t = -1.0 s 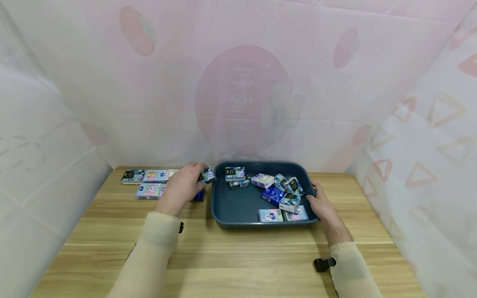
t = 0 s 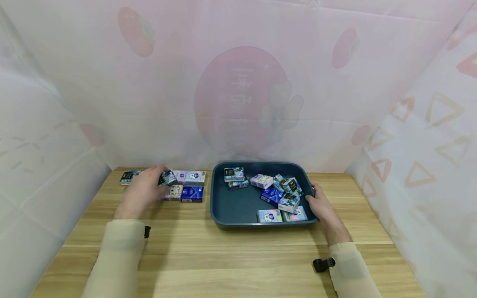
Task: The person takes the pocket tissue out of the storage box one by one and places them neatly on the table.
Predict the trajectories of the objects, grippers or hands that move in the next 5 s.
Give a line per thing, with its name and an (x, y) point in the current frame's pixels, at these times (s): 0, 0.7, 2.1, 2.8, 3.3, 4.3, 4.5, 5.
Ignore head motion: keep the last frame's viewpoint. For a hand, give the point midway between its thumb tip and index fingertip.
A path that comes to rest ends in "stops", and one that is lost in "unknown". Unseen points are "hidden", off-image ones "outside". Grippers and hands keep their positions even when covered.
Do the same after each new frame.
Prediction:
dark floral tissue pack: (166, 178) (144, 182) (126, 194) (127, 193) (126, 193) stops
left hand: (163, 180) (141, 182) (116, 191) (118, 190) (135, 185) (189, 178) (198, 179) (218, 187)

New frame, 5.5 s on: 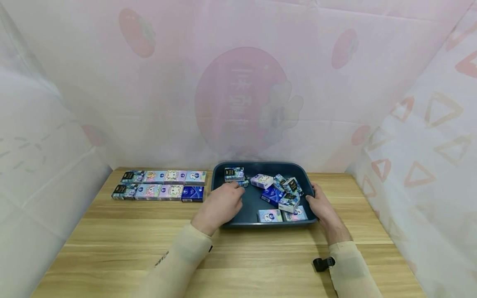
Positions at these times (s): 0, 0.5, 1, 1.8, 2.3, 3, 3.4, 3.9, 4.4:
light blue cartoon tissue pack: (270, 216) (270, 216) (270, 216) (271, 216) (270, 215) (255, 206) (242, 198) (225, 194) (210, 191)
left hand: (237, 196) (251, 204) (264, 214) (266, 216) (264, 215) (251, 207) (237, 200) (219, 196) (206, 193)

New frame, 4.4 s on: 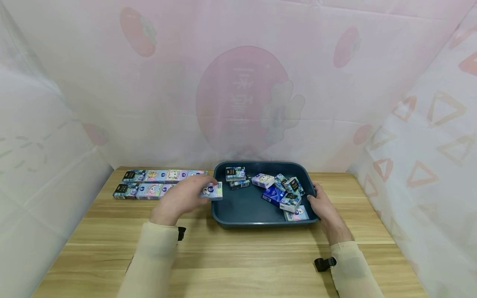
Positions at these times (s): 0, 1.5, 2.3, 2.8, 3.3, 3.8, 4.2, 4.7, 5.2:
light blue cartoon tissue pack: (212, 190) (194, 201) (191, 208) stops
left hand: (207, 192) (190, 204) (186, 207) (188, 207) (198, 197) (213, 191) (225, 194) (247, 200) (269, 206)

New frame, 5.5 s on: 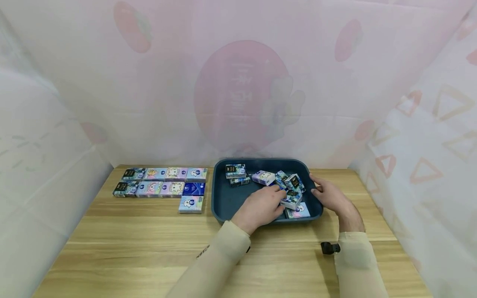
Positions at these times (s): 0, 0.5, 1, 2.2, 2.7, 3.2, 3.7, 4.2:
dark floral tissue pack: (291, 199) (291, 199) (297, 198) (286, 196) (275, 189) (262, 185) (246, 181) (228, 182)
left hand: (279, 203) (292, 201) (294, 200) (278, 195) (267, 190) (254, 184) (239, 181) (220, 182)

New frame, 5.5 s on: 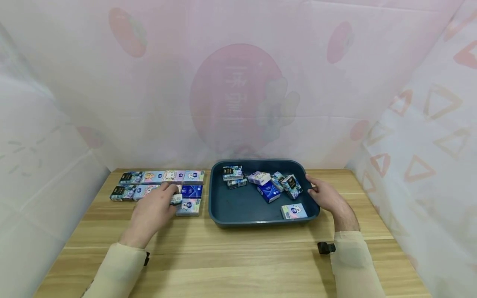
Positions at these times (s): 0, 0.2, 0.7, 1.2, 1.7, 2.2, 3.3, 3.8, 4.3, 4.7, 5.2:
dark floral tissue pack: (175, 199) (167, 200) (163, 206) (163, 211) (162, 215) (166, 210) hidden (164, 207) stops
left hand: (171, 200) (164, 203) (156, 207) (159, 216) (157, 218) (162, 212) (183, 200) (209, 196) (230, 196) (243, 193) (255, 185)

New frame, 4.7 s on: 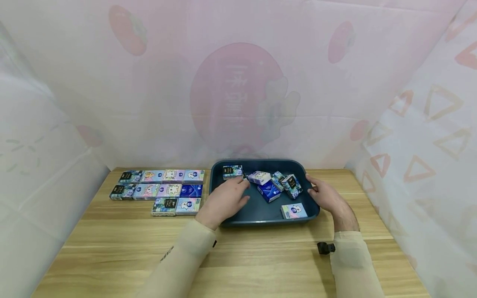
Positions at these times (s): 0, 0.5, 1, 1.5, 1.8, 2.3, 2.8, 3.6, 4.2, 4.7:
lilac cartoon tissue pack: (259, 177) (259, 177) (264, 177) (267, 184) (266, 188) (266, 189) (265, 189) (250, 185) (228, 178) (210, 177)
royal blue tissue pack: (269, 191) (269, 191) (269, 191) (277, 199) stops
left hand: (243, 193) (255, 185) (260, 185) (263, 188) (263, 190) (262, 194) (261, 193) (248, 185) (228, 178) (209, 175)

